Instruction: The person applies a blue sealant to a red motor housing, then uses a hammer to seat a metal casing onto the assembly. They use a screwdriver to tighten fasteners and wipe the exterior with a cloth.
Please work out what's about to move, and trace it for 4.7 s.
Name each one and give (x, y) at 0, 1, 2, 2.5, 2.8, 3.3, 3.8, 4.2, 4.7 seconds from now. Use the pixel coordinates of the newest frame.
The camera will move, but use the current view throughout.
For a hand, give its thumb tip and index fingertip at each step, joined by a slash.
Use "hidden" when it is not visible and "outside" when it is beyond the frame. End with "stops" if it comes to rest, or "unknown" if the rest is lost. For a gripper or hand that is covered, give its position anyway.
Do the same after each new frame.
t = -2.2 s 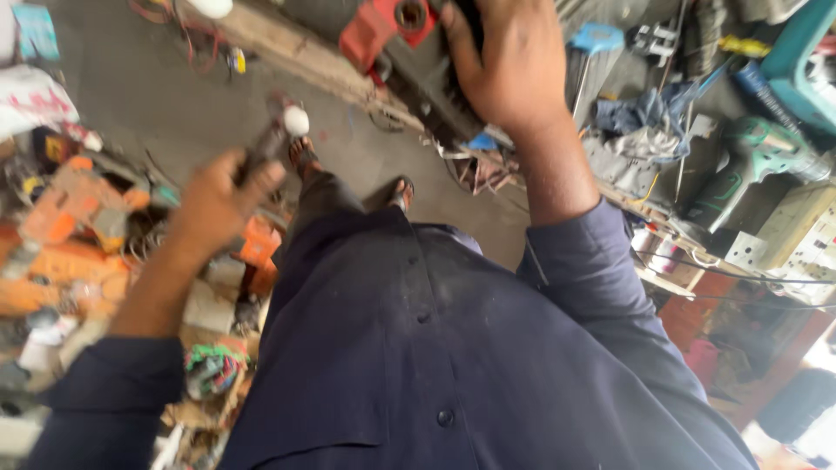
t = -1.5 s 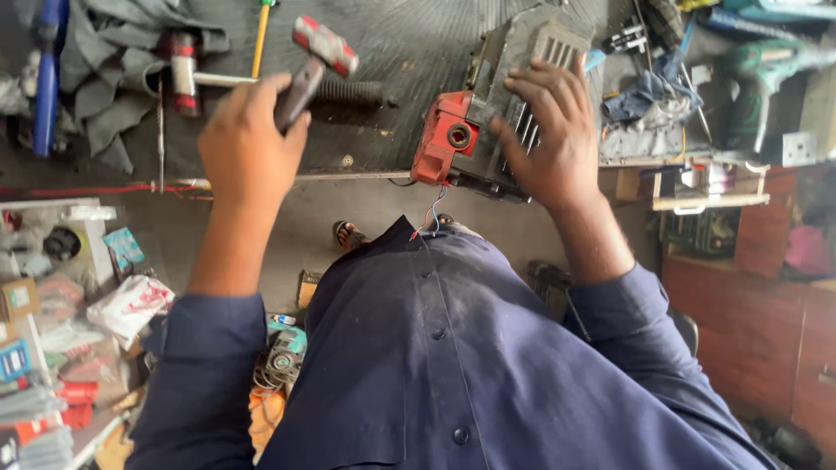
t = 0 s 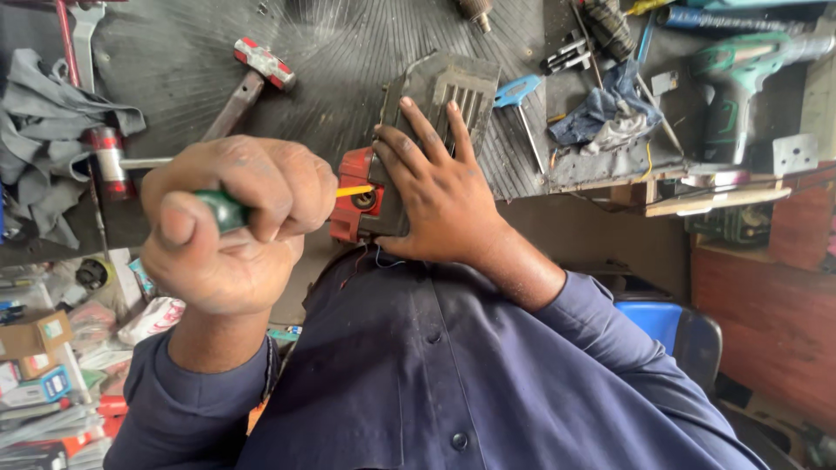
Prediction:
small sledge hammer with red head: (244, 95) (244, 95) (244, 95) (244, 95) (244, 95) (179, 126) (255, 145) (294, 156) (505, 238)
green-handled screwdriver with yellow shaft: (281, 202) (238, 284) (242, 288) (174, 330) (1, 274) (104, 249) (177, 210) (53, 299) (284, 245)
red motor housing with grey finned casing: (421, 144) (412, 161) (414, 159) (402, 160) (398, 163) (408, 120) (423, 146) stops
left hand: (175, 211)/(269, 239) (301, 324)/(282, 314) (116, 348)/(190, 331) (164, 348)/(183, 330) (57, 250)/(58, 253) (201, 201)/(162, 187) (224, 215)/(216, 202) (41, 340)/(50, 277) (153, 290)/(269, 265)
right hand: (381, 243)/(381, 141) (369, 238)/(376, 149) (378, 243)/(376, 149) (399, 254)/(400, 171) (421, 251)/(414, 189) (452, 218)/(437, 158) (296, 183)/(265, 188) (325, 263)/(318, 222) (476, 254)/(481, 226)

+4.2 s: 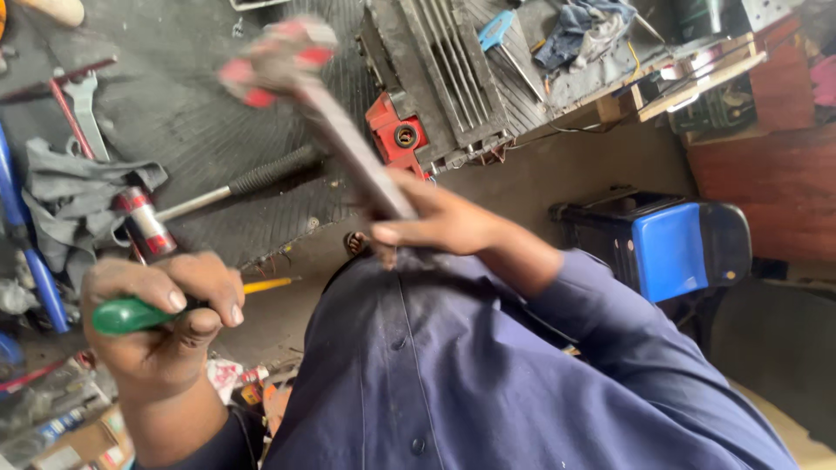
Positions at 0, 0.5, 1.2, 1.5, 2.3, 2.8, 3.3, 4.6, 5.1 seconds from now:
small sledge hammer with red head: (334, 131) (533, 163) (573, 120) (598, 116) (573, 120) (569, 88) (508, 132) hidden hidden
green-handled screwdriver with yellow shaft: (189, 300) (382, 175) (469, 123) (444, 126) (407, 117) (385, 111) (416, 142) (384, 124) (431, 131)
left hand: (195, 336)/(173, 289) (318, 213)/(365, 214) (487, 97)/(431, 158) (458, 95)/(411, 158) (484, 131)/(489, 128) (444, 100)/(430, 129) (459, 120)/(454, 127) (370, 102)/(358, 137) (415, 102)/(397, 160)
right hand: (388, 227)/(365, 196) (513, 185)/(508, 158) (559, 152)/(558, 127) (581, 153)/(598, 115) (618, 212)/(654, 116) (576, 177)/(631, 88) (501, 200)/(564, 120) unknown

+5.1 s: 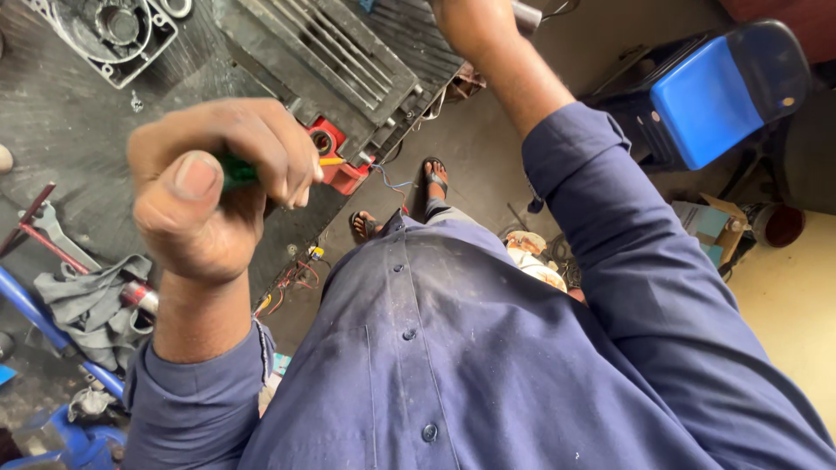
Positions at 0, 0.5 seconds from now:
left hand: (197, 170)/(269, 199) (272, 230)/(273, 246)

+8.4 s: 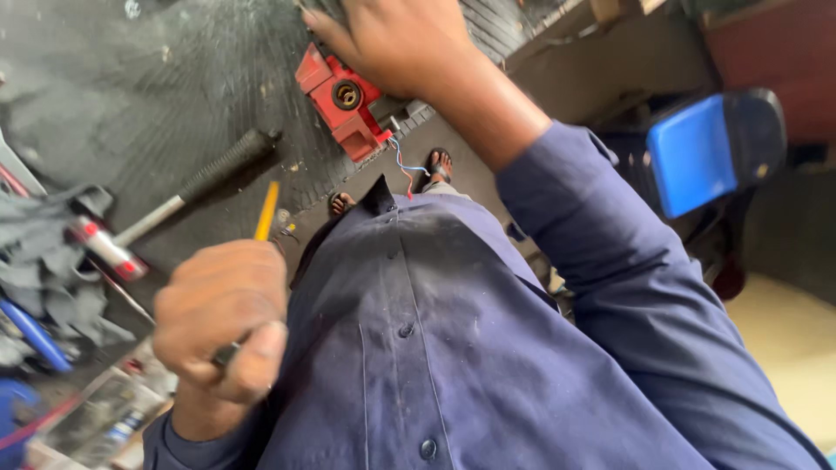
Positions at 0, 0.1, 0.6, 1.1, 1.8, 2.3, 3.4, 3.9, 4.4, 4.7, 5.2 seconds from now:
green-handled screwdriver with yellow shaft: (255, 261) (255, 268) (195, 128) (162, 84) stops
red motor housing with grey finned casing: hidden (371, 58) outside outside outside outside outside outside outside outside outside
blue and grey cloth rag: hidden hidden outside outside (667, 8) (735, 36) (395, 244) outside (529, 70) outside outside
left hand: (287, 329)/(265, 325) (286, 306)/(274, 306) (327, 159)/(320, 146) (354, 179)/(332, 165) (638, 61)/(595, 44) (729, 128)/outside (410, 223)/(261, 210) outside/(347, 19) (480, 171)/(472, 144) outside outside

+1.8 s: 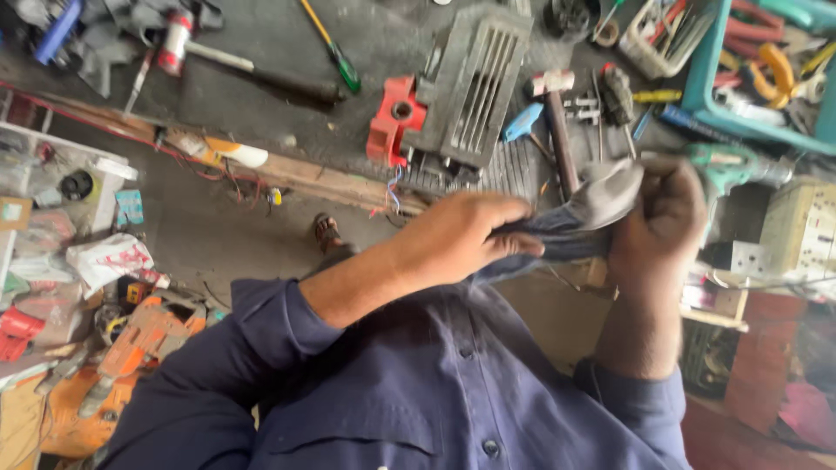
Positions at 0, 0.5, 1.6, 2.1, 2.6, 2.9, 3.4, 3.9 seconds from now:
red motor housing with grey finned casing: (457, 94) (457, 94) (457, 94) (457, 94) (457, 94) (457, 94) (445, 87) (444, 77)
blue and grey cloth rag: (568, 222) (562, 221) (312, 167) (447, 70) (458, 129) (471, 91) (489, 30) (486, 52)
left hand: (542, 250)/(530, 221) (529, 271)/(597, 225) (336, 191)/(272, 74) (451, 83)/(417, 57) (396, 173)/(402, 138) (470, 53)/(461, 26) (500, 95)/(501, 40) (492, 84)/(502, 46)
right hand: (612, 171)/(629, 155) (594, 241)/(594, 201) (375, 249)/(400, 239) (445, 185)/(475, 148) (466, 242)/(465, 214) (510, 146)/(523, 128) (425, 121)/(475, 75) (427, 92)/(485, 45)

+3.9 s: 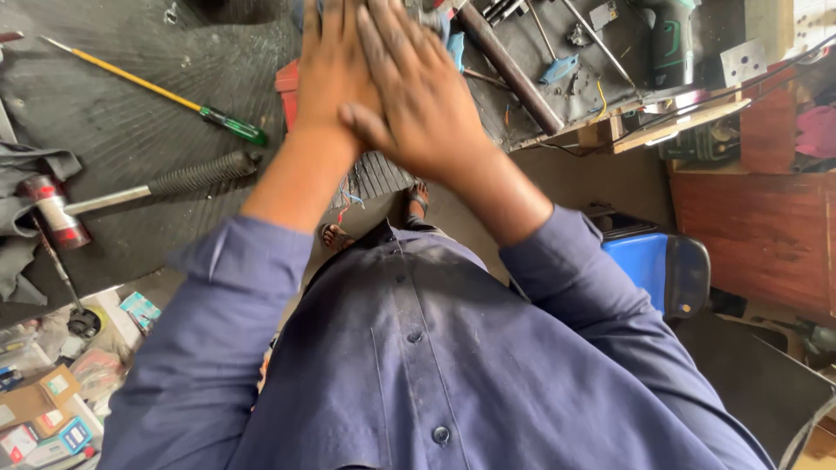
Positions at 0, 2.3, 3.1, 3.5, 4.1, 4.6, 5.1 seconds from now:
red motor housing with grey finned casing: (346, 72) (363, 85) (375, 96) stops
blue and grey cloth rag: (379, 33) (425, 77) (483, 193) (512, 155) (558, 131) (568, 218) (714, 99)
left hand: (401, 45)/outside (437, 57)/outside (439, 192)/(468, 159) (471, 148)/(524, 106) (572, 220)/(573, 137) (606, 226)/(600, 200) (669, 179)/(678, 113)
right hand: (343, 112)/(371, 17) (422, 151)/(431, 138) (495, 262)/(510, 244) (530, 295)/(526, 255) (632, 106)/(540, 108) (594, 250)/(578, 197) (728, 114)/(668, 107)

